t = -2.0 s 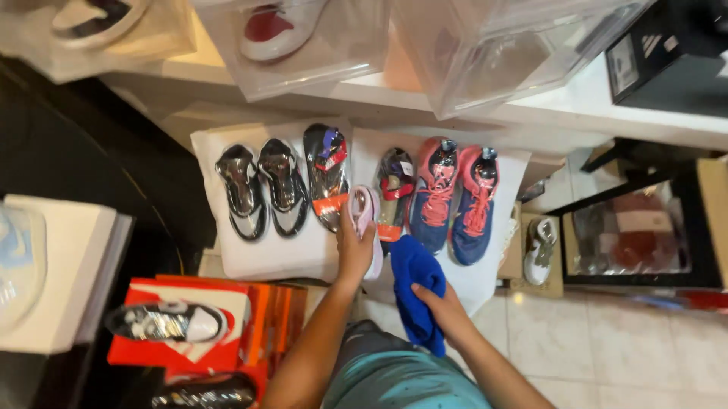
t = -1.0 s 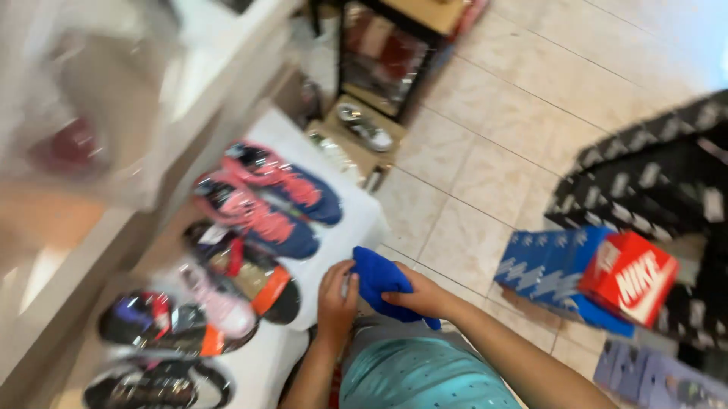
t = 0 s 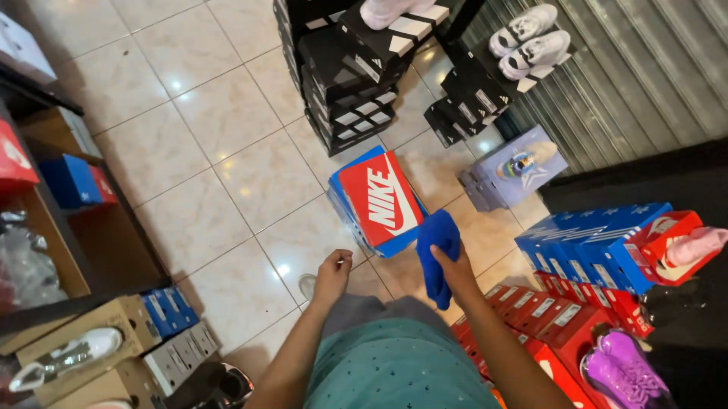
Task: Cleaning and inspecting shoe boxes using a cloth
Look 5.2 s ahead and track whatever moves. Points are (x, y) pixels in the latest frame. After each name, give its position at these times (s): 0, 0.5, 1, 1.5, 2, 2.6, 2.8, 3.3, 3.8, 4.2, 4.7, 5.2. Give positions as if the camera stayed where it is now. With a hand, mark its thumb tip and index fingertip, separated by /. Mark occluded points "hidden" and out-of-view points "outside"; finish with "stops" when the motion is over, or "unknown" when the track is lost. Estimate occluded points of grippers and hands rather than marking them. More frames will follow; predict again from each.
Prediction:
blue cloth: (438, 250) (381, 177) (367, 186) (363, 167) (359, 155) (377, 190) (410, 183) (430, 207) (385, 184) (344, 182) (359, 218) (352, 187)
red Nike shoe box: (381, 199) (385, 196) (394, 188) (396, 197) (398, 194) (387, 191) (384, 187) (388, 184) (381, 171) (389, 188) stops
left hand: (350, 258)/(353, 254) (363, 215)/(358, 215) (381, 216)/(367, 211) (376, 209)/(362, 208) (375, 204)/(363, 205) (364, 205)/(352, 199) (367, 197)/(355, 192) (370, 193)/(357, 190) (397, 201)/(374, 195) (354, 184)/(339, 181) (370, 223)/(360, 217) (387, 196)/(380, 182)
right hand: (430, 245)/(447, 231) (392, 212)/(387, 173) (378, 212)/(361, 192) (347, 168)/(342, 165) (371, 172)/(354, 154) (381, 211)/(370, 187) (404, 203)/(408, 176) (423, 202)/(422, 192) (401, 173)/(384, 171) (390, 194)/(404, 156) (390, 191)/(404, 155) (399, 167)/(404, 153)

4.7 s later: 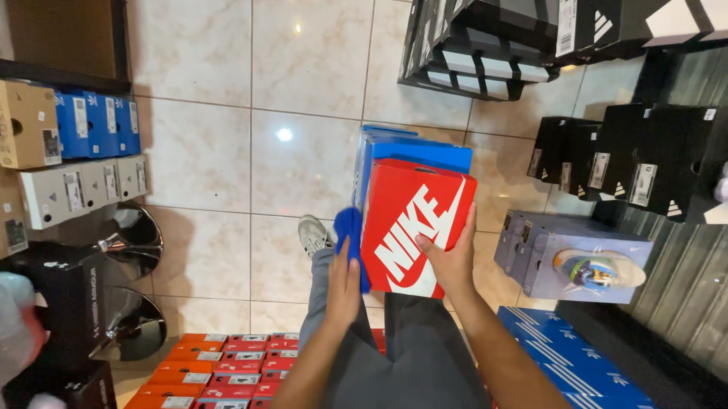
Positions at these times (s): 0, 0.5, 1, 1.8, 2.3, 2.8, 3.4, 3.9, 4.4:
blue cloth: (349, 241) (369, 201) (396, 200) (400, 234) (508, 251) (360, 206) (316, 297) (405, 324) (476, 278)
red Nike shoe box: (415, 228) (421, 229) (426, 232) (429, 229) (431, 242) (386, 236) (374, 237) (400, 246) (425, 257)
left hand: (356, 262)/(352, 238) (404, 252)/(410, 228) (372, 251)/(356, 220) (369, 224)/(374, 201) (383, 223)/(378, 199) (290, 246)/(314, 238) (275, 237)/(300, 244) (311, 263)/(336, 231) (390, 251)/(379, 225)
right hand: (414, 243)/(474, 208) (452, 230)/(476, 206) (390, 251)/(411, 208) (412, 264)/(415, 234) (487, 245)/(484, 233) (349, 248)/(356, 207) (324, 318)/(323, 303) (423, 344)/(415, 305) (485, 291)/(484, 265)

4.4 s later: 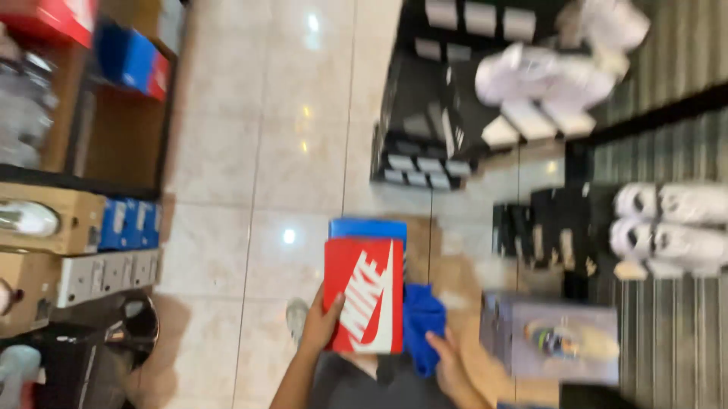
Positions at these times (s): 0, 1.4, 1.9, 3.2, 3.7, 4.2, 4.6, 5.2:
blue cloth: (423, 325) outside outside outside outside outside (324, 386) (381, 266)
red Nike shoe box: (364, 295) outside outside outside outside hidden hidden hidden
blue Adidas shoe box: (367, 232) (367, 232) (367, 232) (367, 232) (367, 232) (367, 232) (367, 232) (373, 272)
left hand: (340, 295)/(335, 278) outside outside outside outside outside (220, 331)/(229, 311) (361, 216)/(364, 205)
right hand: (429, 334)/(430, 314) outside outside outside outside outside (312, 390)/(340, 375) (356, 259)/(389, 255)

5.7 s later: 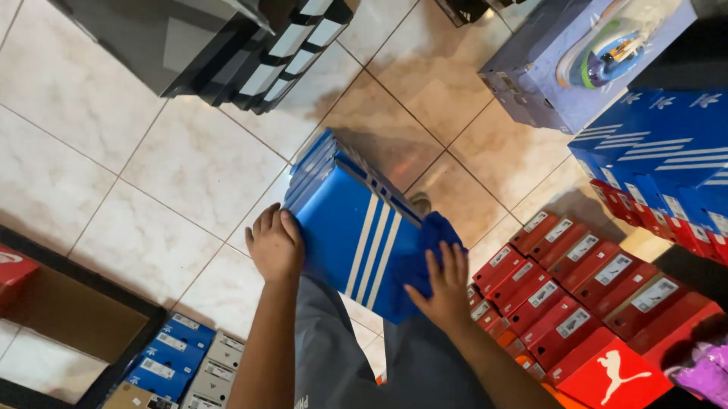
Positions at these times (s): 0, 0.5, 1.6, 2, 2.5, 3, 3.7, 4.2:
blue cloth: (430, 257) (356, 201) (435, 252) (360, 199) (442, 278) (437, 282) (317, 209) (297, 192)
left hand: (286, 212)/(285, 209) (307, 205)/(295, 201) (308, 197)/(296, 199) (305, 195)/(294, 196) (306, 197)/(295, 199) (311, 196)/(299, 198) (301, 258)/(278, 218) (327, 168)/(308, 147)
right hand: (402, 283)/(421, 247) (353, 208)/(353, 161) (426, 255)/(423, 221) (358, 202)/(356, 163) (461, 271)/(448, 267) (412, 310)/(430, 287) (316, 250)/(321, 203) (356, 241)/(381, 192)

